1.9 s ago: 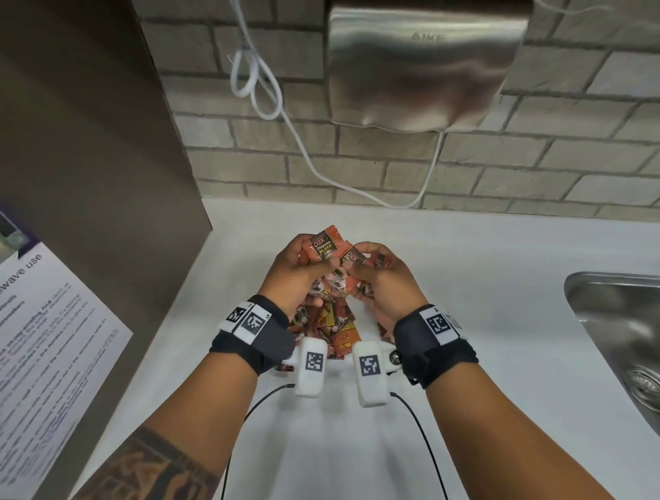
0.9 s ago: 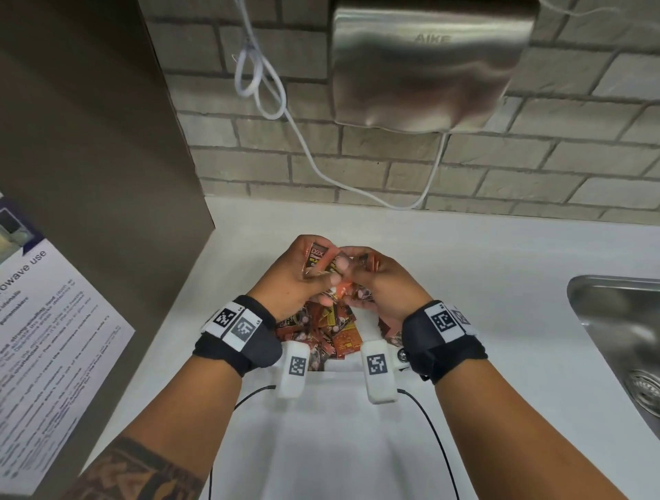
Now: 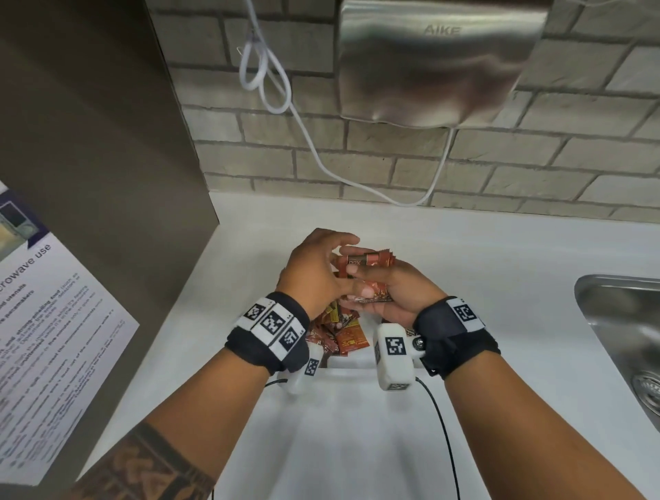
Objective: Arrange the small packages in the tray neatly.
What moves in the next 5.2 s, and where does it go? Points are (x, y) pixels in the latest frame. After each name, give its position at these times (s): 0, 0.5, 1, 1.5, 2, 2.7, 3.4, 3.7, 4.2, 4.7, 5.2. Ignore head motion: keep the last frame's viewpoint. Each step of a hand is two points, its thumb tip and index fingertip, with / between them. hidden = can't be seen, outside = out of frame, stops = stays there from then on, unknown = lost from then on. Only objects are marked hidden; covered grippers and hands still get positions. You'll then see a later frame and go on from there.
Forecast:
bunch of orange coffee sachets: (363, 273) (365, 287) (365, 239) (347, 246) (347, 251) hidden hidden hidden (344, 274) (348, 265) (344, 251)
orange coffee sachet: hidden hidden hidden hidden (356, 252) (365, 250) (359, 270) (360, 269) (360, 269) hidden hidden
left hand: (373, 293)/(360, 239) (367, 305)/(384, 259) (374, 277)/(377, 194) (359, 261)/(365, 235) (364, 264)/(362, 235) (342, 300)/(344, 302) (348, 307)/(358, 293) (353, 301)/(367, 286) (362, 278)/(348, 259) (359, 273)/(363, 253) (363, 274)/(360, 246)
right hand: (348, 270)/(340, 257) (350, 273)/(340, 270) (356, 243)/(354, 240) (361, 244)/(373, 227) (364, 242)/(363, 232) (378, 239)/(378, 239) (371, 258)/(366, 261) (371, 260)/(368, 257) (369, 245)/(369, 247) (361, 257)/(363, 250) (374, 249)/(368, 250)

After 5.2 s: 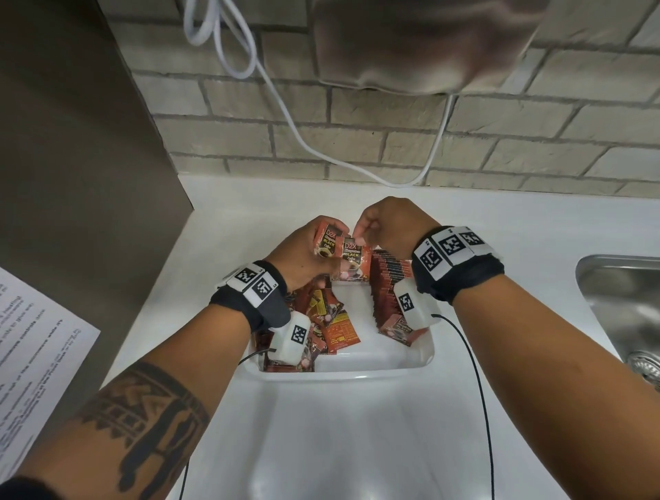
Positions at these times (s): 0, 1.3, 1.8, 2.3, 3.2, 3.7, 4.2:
bunch of orange coffee sachets: (329, 241) hidden (342, 254) (342, 247) hidden hidden (354, 271)
orange coffee sachet: hidden hidden (347, 250) (362, 248) (350, 262) (348, 262) hidden
left hand: (351, 267)/(348, 235) (352, 297)/(343, 303) (357, 267)/(363, 263) (369, 265)/(368, 257) (362, 303)/(357, 282) (360, 300)/(345, 300) (359, 279)/(360, 281)
right hand: (363, 238)/(356, 239) (355, 254)/(349, 249) (354, 252)/(359, 248) (363, 239)/(366, 235) (360, 253)/(357, 254) (361, 254)/(351, 257) (359, 246)/(363, 248)

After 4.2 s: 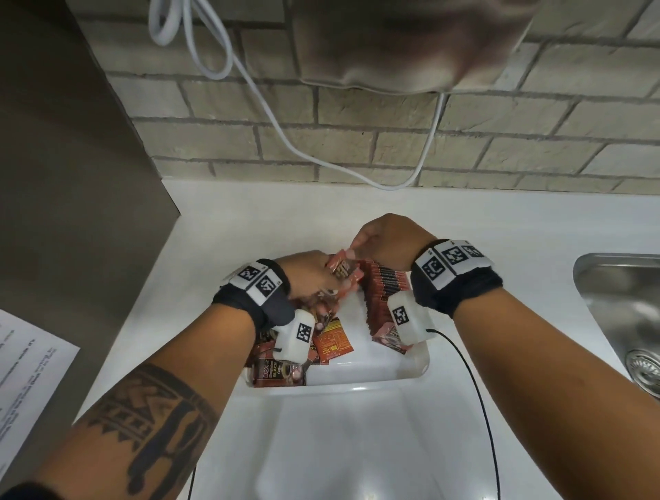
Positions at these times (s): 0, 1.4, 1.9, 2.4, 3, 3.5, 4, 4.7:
orange coffee sachet: hidden hidden hidden (346, 250) (347, 269) stops
left hand: (350, 286)/(351, 288) (358, 303)/(347, 291) (357, 305)/(350, 298) (354, 275)/(358, 269) (343, 307)/(324, 313) (347, 297)/(350, 284) (349, 300)/(346, 293) (286, 293)/(306, 288)
right hand: (350, 252)/(353, 254) (357, 261)/(347, 268) (359, 255)/(350, 262) (355, 242)/(359, 243) (354, 251)/(352, 250) (353, 264)/(348, 269) (363, 250)/(350, 257) (317, 316)/(323, 326)

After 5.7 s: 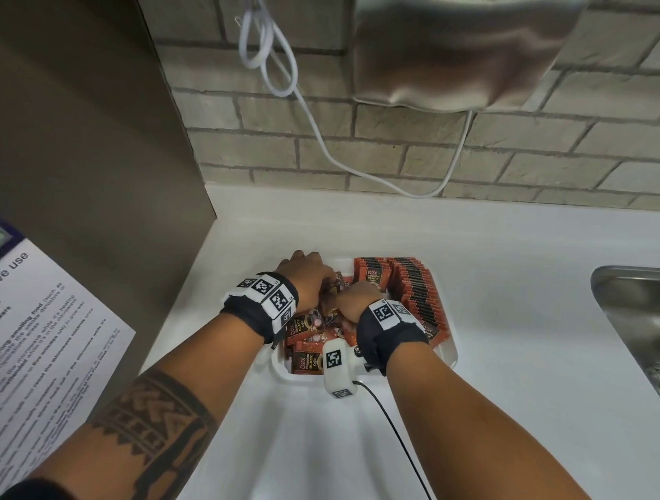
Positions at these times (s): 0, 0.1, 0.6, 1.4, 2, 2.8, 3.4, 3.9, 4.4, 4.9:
bunch of orange coffee sachets: (332, 292) (331, 293) (341, 298) (357, 272) (350, 285) (354, 271) (360, 270) (347, 259) (356, 266) (371, 271)
left hand: (309, 292)/(333, 277) (309, 293)/(332, 277) (318, 289)/(334, 275) (363, 271)/(367, 249) (357, 288)/(350, 262) (355, 274)/(342, 254) (361, 271)/(352, 245) (353, 256)/(349, 232) (359, 253)/(350, 240) (361, 252)/(354, 238)
right hand: (326, 304)/(331, 304) (327, 303)/(339, 312) (349, 292)/(360, 303) (357, 264)/(365, 258) (359, 273)/(364, 262) (373, 280)/(376, 266) (394, 266)/(382, 253) (395, 261)/(386, 237) (382, 278)/(373, 262) (372, 277)/(369, 257)

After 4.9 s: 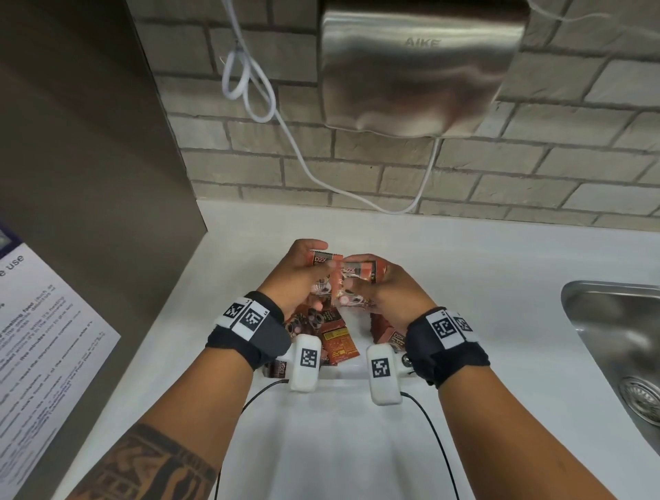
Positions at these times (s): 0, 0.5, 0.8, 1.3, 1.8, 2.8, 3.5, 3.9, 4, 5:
bunch of orange coffee sachets: (342, 279) (361, 274) (359, 292) (351, 277) (344, 278) (338, 303) (325, 345) (337, 335) (338, 332) (341, 315)
left hand: (333, 261)/(327, 249) (338, 263)/(349, 255) (367, 311)/(390, 256) (357, 306)/(371, 243) (353, 302)/(358, 265) (369, 292)/(369, 274) (350, 335)/(347, 323) (363, 324)/(358, 302) (363, 322)/(358, 302) (372, 307)/(357, 295)
right hand: (342, 285)/(341, 267) (339, 275)/(338, 270) (343, 279)/(335, 272) (346, 274)/(346, 272) (359, 274)/(368, 262) (364, 260)/(368, 258) (366, 269)/(364, 270) (367, 283)/(360, 289) (366, 286)/(359, 291) (350, 296)/(358, 298)

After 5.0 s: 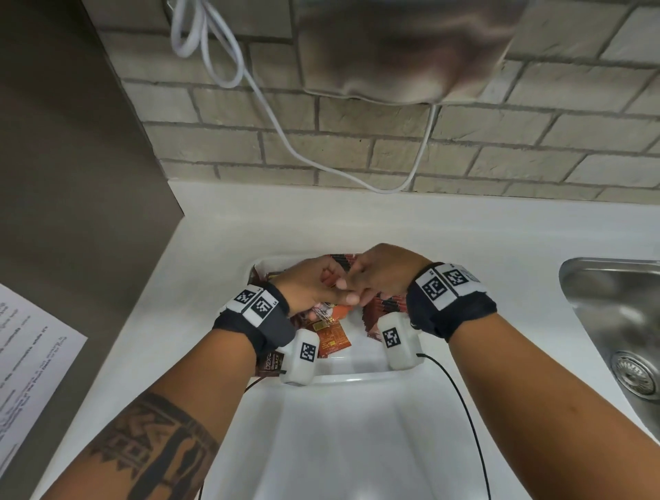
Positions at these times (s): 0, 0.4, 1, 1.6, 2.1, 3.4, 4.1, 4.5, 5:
bunch of orange coffee sachets: (330, 307) (332, 289) (319, 333) (329, 325) (329, 324) (311, 333) (329, 323) (326, 325) (339, 280)
orange coffee sachet: hidden (349, 277) (351, 261) (339, 268) (341, 269) hidden hidden hidden hidden
left hand: (363, 299)/(347, 284) (354, 291)/(346, 270) (342, 332)/(337, 318) (353, 314)/(352, 287) (353, 313)/(356, 293) (335, 321)/(334, 316) (353, 314)/(355, 291) (350, 314)/(353, 295) (353, 301)/(358, 285)
right hand: (338, 286)/(348, 287) (353, 272)/(357, 266) (356, 248)/(353, 249) (353, 273)/(345, 277) (359, 265)/(350, 266) (357, 259)/(351, 260) (354, 275)/(347, 279) (361, 261)/(352, 269) (346, 271)/(351, 270)

